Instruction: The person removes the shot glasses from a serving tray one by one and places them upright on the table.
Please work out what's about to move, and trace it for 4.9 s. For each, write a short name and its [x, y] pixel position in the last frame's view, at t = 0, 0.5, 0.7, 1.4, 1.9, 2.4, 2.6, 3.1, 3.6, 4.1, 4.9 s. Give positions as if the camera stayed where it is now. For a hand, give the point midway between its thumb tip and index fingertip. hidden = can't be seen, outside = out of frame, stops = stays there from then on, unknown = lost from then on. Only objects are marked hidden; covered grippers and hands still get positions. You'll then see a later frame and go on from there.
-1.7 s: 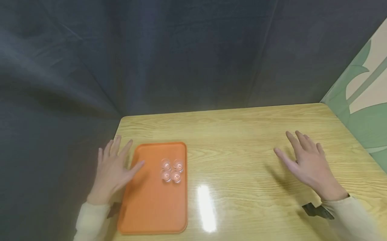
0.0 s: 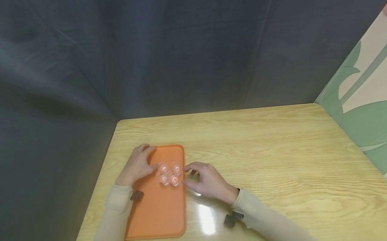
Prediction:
clear shot glass: [176, 169] [176, 169] [176, 169] [177, 167] [178, 167] [182, 165] [185, 164] [195, 160] [207, 158] [221, 156] [247, 149]
right hand: [188, 177] [183, 169] [182, 168] [182, 169] [183, 169] [186, 165] [188, 164] [199, 162] [211, 159] [226, 156] [252, 148]

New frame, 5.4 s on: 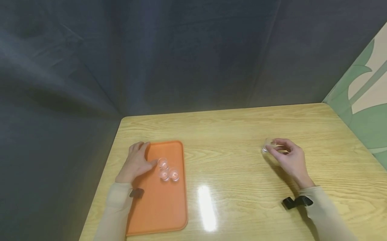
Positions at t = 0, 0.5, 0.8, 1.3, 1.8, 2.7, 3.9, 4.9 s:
clear shot glass: [268, 146] [279, 143] [284, 143] [287, 142] [286, 141] stops
right hand: [274, 145] [286, 142] [292, 142] [294, 142] [293, 141] [294, 133] [228, 142] [183, 170]

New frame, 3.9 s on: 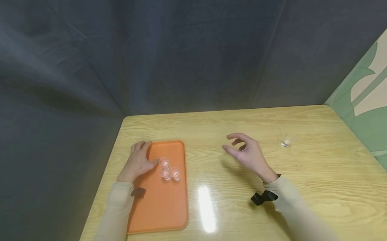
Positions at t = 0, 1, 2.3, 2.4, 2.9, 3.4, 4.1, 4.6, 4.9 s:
clear shot glass: [175, 174] [175, 174] [175, 173] [175, 173] [177, 172] [182, 167] [198, 162] [209, 161] [216, 159]
right hand: [230, 143] [184, 170] [179, 174] [179, 174] [180, 173] [185, 168] [201, 161] [213, 159] [220, 158]

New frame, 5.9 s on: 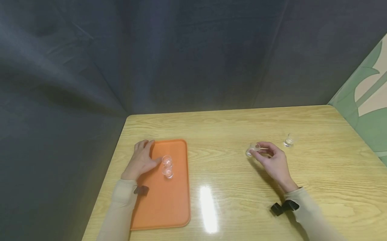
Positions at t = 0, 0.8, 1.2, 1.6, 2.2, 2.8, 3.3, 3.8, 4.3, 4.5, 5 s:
clear shot glass: [252, 151] [273, 141] [273, 139] [269, 137] stops
right hand: [258, 148] [279, 139] [279, 136] [276, 134] [274, 133] [244, 144] [223, 156] [206, 166] [188, 173] [182, 174] [173, 172]

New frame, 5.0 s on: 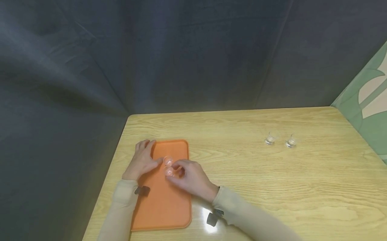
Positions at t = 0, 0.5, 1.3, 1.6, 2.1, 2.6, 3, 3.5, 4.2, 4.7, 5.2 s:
clear shot glass: [169, 173] [168, 173] [170, 174] [170, 174] [171, 173] [175, 172] [185, 169] [201, 165] [225, 159] [243, 153] [261, 149]
right hand: [174, 173] [171, 172] [172, 175] [173, 174] [174, 174] [178, 173] [187, 170] [204, 166] [229, 157] [249, 151] [268, 147]

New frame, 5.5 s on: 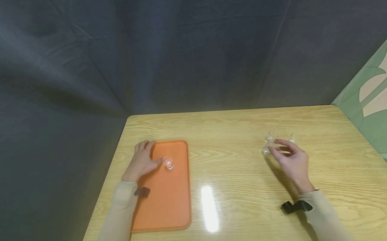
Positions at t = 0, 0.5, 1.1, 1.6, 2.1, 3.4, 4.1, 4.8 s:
right hand: [277, 145] [283, 144] [282, 145] [283, 145] [285, 141] [222, 157] [200, 162] [186, 161]

